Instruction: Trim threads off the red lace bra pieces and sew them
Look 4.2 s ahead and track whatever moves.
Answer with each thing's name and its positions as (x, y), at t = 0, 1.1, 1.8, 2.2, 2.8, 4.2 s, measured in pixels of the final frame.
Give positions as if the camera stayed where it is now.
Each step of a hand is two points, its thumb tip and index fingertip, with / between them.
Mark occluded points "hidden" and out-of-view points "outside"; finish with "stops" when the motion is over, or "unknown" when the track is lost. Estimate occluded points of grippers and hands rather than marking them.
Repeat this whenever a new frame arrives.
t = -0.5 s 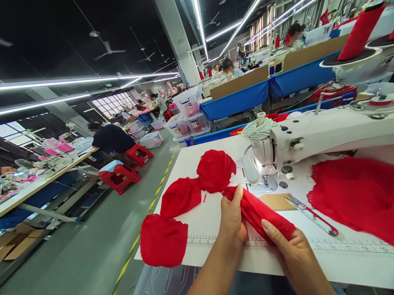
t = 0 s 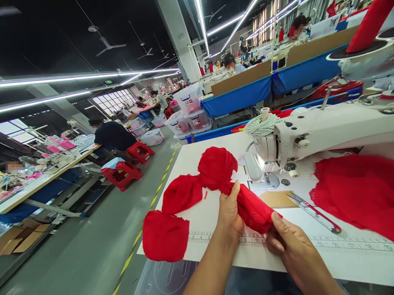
red lace bra piece: (254, 208) (251, 204) (263, 214) (269, 219) (270, 218) (259, 219)
left hand: (242, 181)/(236, 186) (235, 177)/(231, 177) (262, 198)/(261, 202) (258, 190)/(262, 197) (259, 190)/(262, 196) (237, 183)/(234, 188)
right hand: (270, 216)/(271, 238) (273, 215)/(272, 236) (267, 215)/(260, 204) (270, 215)/(263, 207) (271, 213)/(267, 205) (270, 222)/(265, 225)

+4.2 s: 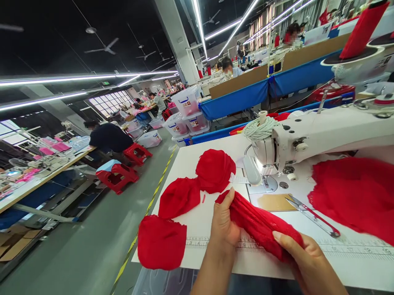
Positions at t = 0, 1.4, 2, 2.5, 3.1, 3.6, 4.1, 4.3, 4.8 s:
red lace bra piece: (259, 224) (264, 224) (263, 226) (253, 224) (244, 220) (252, 226) (248, 215) (249, 215) (245, 212)
left hand: (236, 187)/(233, 192) (262, 206)/(260, 211) (261, 206)/(260, 212) (239, 197)/(234, 202) (226, 195)/(223, 197) (243, 203)/(248, 206) (244, 197)/(239, 196) (246, 197)/(242, 198) (241, 196)/(237, 198)
right hand: (270, 227)/(265, 230) (268, 220)/(261, 212) (264, 221)/(259, 214) unknown

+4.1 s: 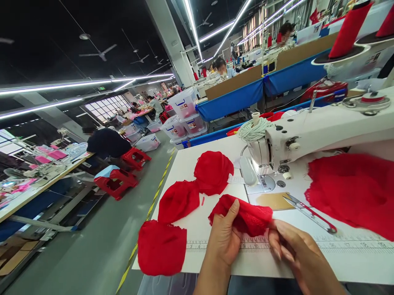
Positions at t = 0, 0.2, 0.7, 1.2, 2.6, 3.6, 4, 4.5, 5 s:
red lace bra piece: (245, 216) (246, 216) (243, 213) (248, 218) (260, 217) (278, 220) (287, 229) (275, 227) (257, 269)
left hand: (241, 199)/(237, 197) (242, 198)/(239, 199) (237, 197)/(235, 199) (233, 197)/(232, 199) (238, 208)/(239, 205) (268, 223)/(257, 205) (263, 219)/(262, 203) (242, 216)/(243, 211) (268, 240)/(257, 223)
right hand: (273, 219)/(277, 252) (265, 218)/(265, 233) (273, 219)/(270, 239) (266, 225)/(260, 213) (294, 206)/(295, 207) (285, 229)/(297, 192) (297, 227)/(302, 200) (290, 220)/(294, 194) (260, 245)/(247, 208)

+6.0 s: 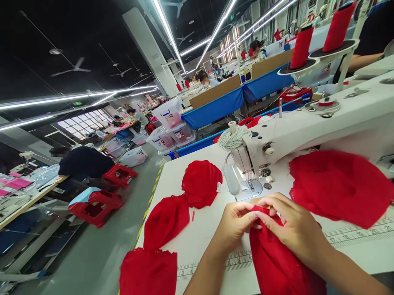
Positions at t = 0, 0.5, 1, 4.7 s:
red lace bra piece: (277, 258) (270, 252) (278, 256) hidden
red lace bra piece: (148, 274) (148, 274) (148, 274) (270, 258)
red-handled thread snips: (281, 214) (281, 214) hidden (299, 215)
left hand: (265, 213)/(262, 217) (257, 206)/(254, 214) (257, 205)/(254, 215) (237, 218)/(233, 209)
right hand: (263, 208)/(261, 210) (265, 203)/(264, 211) (278, 212)/(274, 210) (324, 222)/(316, 216)

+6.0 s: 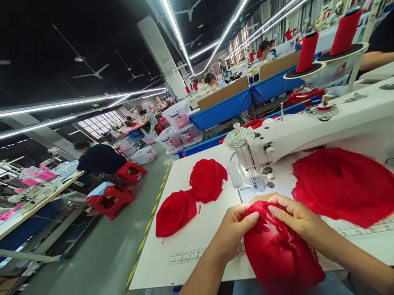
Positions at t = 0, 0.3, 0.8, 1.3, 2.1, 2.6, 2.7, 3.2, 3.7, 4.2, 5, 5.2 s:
red lace bra piece: (280, 247) (285, 249) (287, 250) (286, 250) (257, 220) (265, 232) (270, 234) (272, 235) (273, 239) (271, 238) (270, 232) (270, 231)
left hand: (262, 214)/(267, 214) (266, 217)/(270, 215) (271, 224)/(273, 215) (277, 229)/(282, 228) (238, 223)/(235, 206) (243, 212)/(247, 212) (259, 220)/(260, 216) (257, 208)/(258, 217) (261, 211)/(268, 214) (259, 210)/(266, 213) (255, 206)/(261, 207) (254, 205)/(261, 205)
right hand: (266, 206)/(257, 207) (265, 202)/(266, 208) (263, 200)/(265, 202) (260, 203)/(261, 205) (283, 221)/(276, 196) (283, 222)/(276, 211) (278, 221)/(273, 208) (270, 207)/(266, 205) (260, 208)/(254, 213) (265, 210)/(256, 212) (262, 202)/(255, 206) (264, 202)/(255, 203)

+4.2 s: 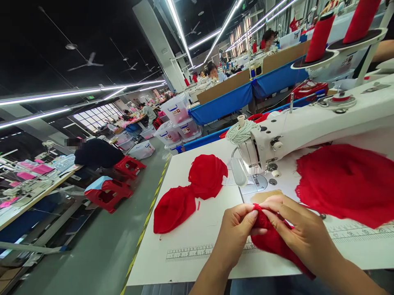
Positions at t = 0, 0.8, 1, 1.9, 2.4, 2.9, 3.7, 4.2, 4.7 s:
red lace bra piece: (277, 239) (275, 233) (275, 231) (274, 229) (276, 242) (271, 231) (268, 232) (265, 233) (264, 234)
red-handled thread snips: (319, 214) (319, 214) (319, 214) (319, 214) (319, 214) hidden hidden (271, 216) (270, 217)
left hand: (264, 209)/(270, 212) (259, 204)/(264, 205) (258, 203)/(265, 203) (257, 204)/(261, 203) (257, 217)/(257, 221) (251, 207)/(252, 209) (252, 207)/(255, 209) (251, 204)/(259, 212) (250, 205)/(258, 214)
right hand: (271, 210)/(261, 211) (267, 201)/(259, 204) (268, 200)/(259, 202) (265, 202)/(258, 202) (262, 215)/(260, 227) (278, 202)/(274, 201) unknown

